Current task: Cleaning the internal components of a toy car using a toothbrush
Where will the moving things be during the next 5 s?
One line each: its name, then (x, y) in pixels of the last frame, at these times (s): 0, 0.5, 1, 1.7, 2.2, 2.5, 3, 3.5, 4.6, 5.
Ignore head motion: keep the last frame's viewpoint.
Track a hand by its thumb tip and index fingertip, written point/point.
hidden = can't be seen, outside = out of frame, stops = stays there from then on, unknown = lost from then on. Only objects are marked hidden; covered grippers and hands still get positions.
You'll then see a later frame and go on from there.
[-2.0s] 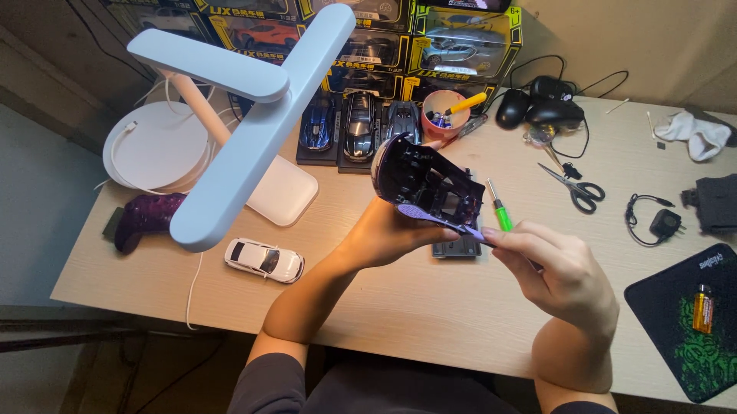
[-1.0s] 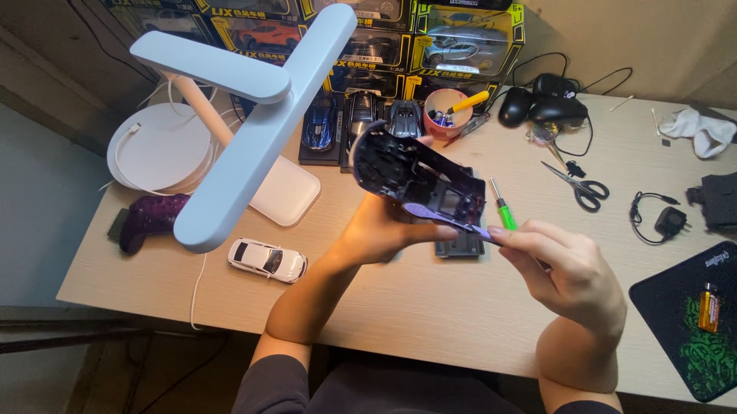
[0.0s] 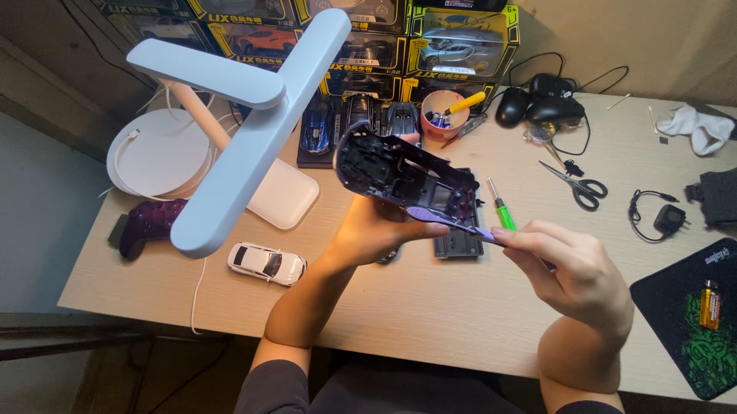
purple toy car body shell: (404, 175) (382, 165) (397, 177) (400, 180) (399, 179) (401, 182) (401, 182) (399, 180) (398, 177) (392, 175)
purple toothbrush: (486, 233) (537, 222) (509, 229) (515, 209) (511, 208) (500, 229) (496, 238) (500, 229) (502, 236) (514, 222)
left hand: (443, 232)/(416, 139) (424, 219)/(394, 127) (434, 232)/(411, 136) (437, 234)/(415, 137) (437, 235)/(415, 138) (437, 238)/(416, 140) (435, 239)/(415, 140) stops
right hand: (509, 252)/(497, 235) (556, 237)/(550, 224) (531, 245)/(519, 224) (534, 228)/(526, 208) (530, 224)/(522, 206) (524, 247)/(506, 226) (522, 256)/(503, 234) (521, 247)/(506, 226) (528, 254)/(509, 231) (541, 240)/(525, 221)

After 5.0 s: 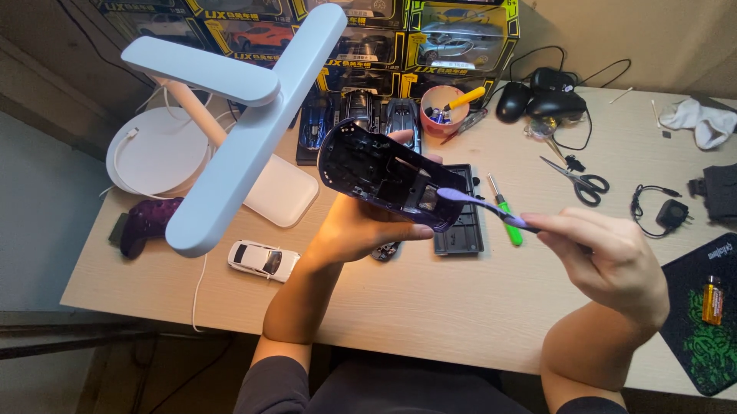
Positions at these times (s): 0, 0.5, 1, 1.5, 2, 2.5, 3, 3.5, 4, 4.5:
purple toy car body shell: (389, 174) (381, 171) (382, 177) (374, 194) (352, 204) (359, 204) (355, 210) stops
purple toothbrush: (514, 220) (549, 231) (600, 190) (556, 218) (541, 256) (532, 274) (516, 258) (518, 253) (527, 269) (527, 269)
black toy car chassis with wheels and wires: (387, 250) (387, 250) (387, 250) (387, 250) (387, 250) (387, 250) (421, 232) (415, 228) (428, 244) (444, 242)
dark gray toy car interior insert: hidden hidden hidden (392, 229) (392, 229) (392, 229) (400, 222) (400, 223) (403, 231) (408, 216)
left hand: (428, 236)/(409, 137) (424, 230)/(402, 133) (429, 239)/(410, 141) (388, 221)/(363, 196) (365, 223)/(334, 199) (368, 225)/(337, 195) (404, 235)/(378, 206) (402, 244)/(381, 223) (411, 253)/(381, 232) (415, 243)/(383, 215)
right hand: (542, 237)/(524, 219) (574, 247)/(561, 228) (601, 215)/(589, 190) (579, 244)/(566, 219) (558, 279)/(554, 267) (540, 291)/(537, 282) (520, 276)/(525, 266) (511, 277)/(522, 263) (483, 266)/(486, 254) (440, 222)/(469, 185)

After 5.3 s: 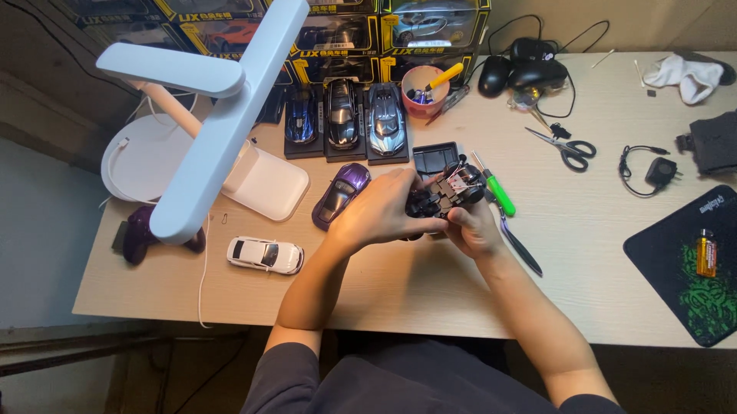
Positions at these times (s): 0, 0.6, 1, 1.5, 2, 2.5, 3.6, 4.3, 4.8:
left hand: (446, 228)/(420, 191) (436, 224)/(422, 194) (436, 221)/(423, 188) (428, 233)/(412, 201) (419, 228)/(417, 199) (436, 232)/(414, 196) (434, 233)/(416, 199) (440, 242)/(418, 204) (439, 238)/(424, 195)
right hand: (449, 217)/(451, 180) (440, 212)/(439, 180) (440, 209)/(444, 180) (431, 219)/(436, 188) (432, 217)/(440, 188) (427, 223)/(441, 188) (442, 228)/(441, 180) (437, 232)/(442, 184) (441, 220)/(445, 182)

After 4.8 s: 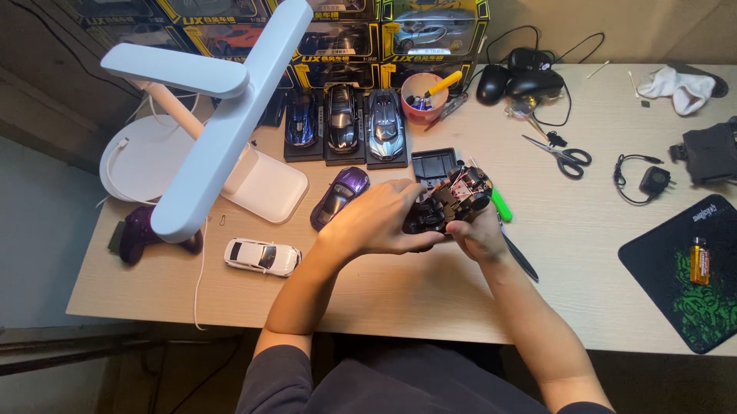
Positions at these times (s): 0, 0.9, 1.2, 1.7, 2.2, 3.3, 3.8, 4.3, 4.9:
black toy car chassis with wheels and wires: (450, 201) (456, 194) (453, 194) (461, 189) (463, 188) (470, 188) stops
dark gray toy car interior insert: (438, 208) (443, 202) (442, 200) (449, 194) (452, 194) stops
left hand: (439, 241)/(424, 198) (445, 230)/(411, 205) (428, 230)/(408, 206) (430, 222)/(414, 200) (424, 222)/(418, 198) (441, 222)/(419, 191) (439, 221)/(421, 191) (443, 228)/(425, 192) (441, 231)/(421, 194)
right hand: (441, 224)/(445, 187) (445, 230)/(447, 172) (444, 224)/(447, 172) (445, 213)/(458, 169) (447, 216)/(454, 178) (458, 208)/(465, 164) (458, 211)/(463, 164) stops

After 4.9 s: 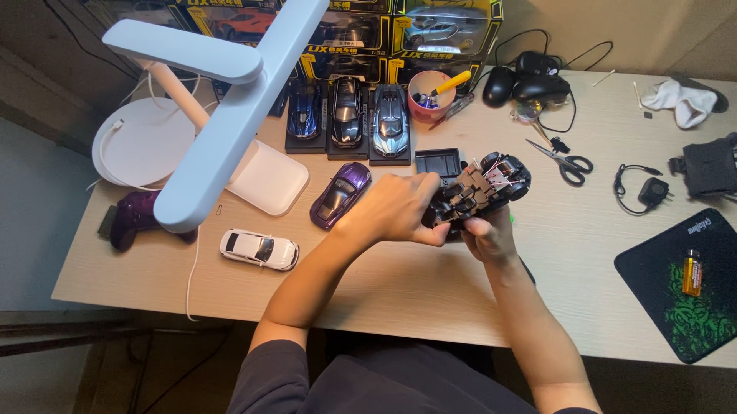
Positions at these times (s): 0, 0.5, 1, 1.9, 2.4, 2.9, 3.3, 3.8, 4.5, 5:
purple toothbrush: (527, 271) (527, 271) (527, 271) (527, 271) (527, 271) (527, 271) (455, 227) stops
black toy car chassis with wheels and wires: (478, 191) (478, 189) (446, 203) (419, 224) (419, 232) (419, 233) (413, 226) stops
dark gray toy car interior insert: (463, 194) (430, 167) (392, 214) (369, 222) stops
green-handled screwdriver: (508, 209) (508, 209) (508, 209) (508, 209) (495, 185) (492, 184) (494, 192) stops
left hand: (446, 233)/(428, 194) (422, 201)/(401, 176) (397, 228)/(371, 227) (418, 219)/(433, 207) (404, 213)/(438, 218) (398, 209)/(437, 216) (396, 209)/(430, 214) stops
right hand: (463, 218)/(470, 169) (468, 209)/(469, 162) (436, 201)/(430, 190) (412, 240)/(429, 182) (487, 207)/(492, 200) (495, 194)/(502, 190) (448, 214)/(438, 201) (437, 215)/(437, 215) (441, 214)/(442, 216) (438, 220)/(440, 222)

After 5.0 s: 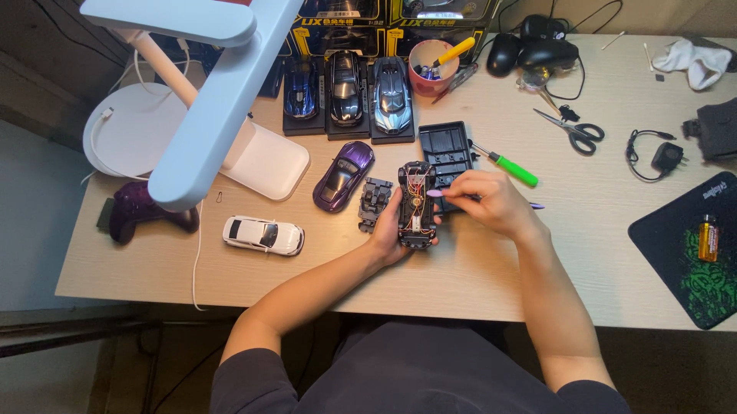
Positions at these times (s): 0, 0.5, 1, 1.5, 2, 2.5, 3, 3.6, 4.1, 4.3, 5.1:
purple toothbrush: (479, 199) (463, 198) (446, 207) (462, 188) (455, 196) (440, 203) (441, 204) (442, 200) (440, 204) (441, 200) (439, 207)
left hand: (399, 185)/(435, 199) (399, 186)/(438, 198) (393, 187)/(433, 192) (400, 190)/(435, 195) (403, 189)/(438, 200) (381, 183)/(433, 197) (384, 184)/(434, 198) stops
right hand: (446, 198)/(448, 200) (449, 199)/(436, 188) (437, 206)/(429, 203) (457, 191)/(454, 155) (460, 196)/(447, 178) (452, 204)/(441, 200) (450, 207)/(440, 205) (454, 202)/(443, 199) (452, 205)/(442, 203) (455, 200)/(443, 198) (452, 208)/(440, 206)

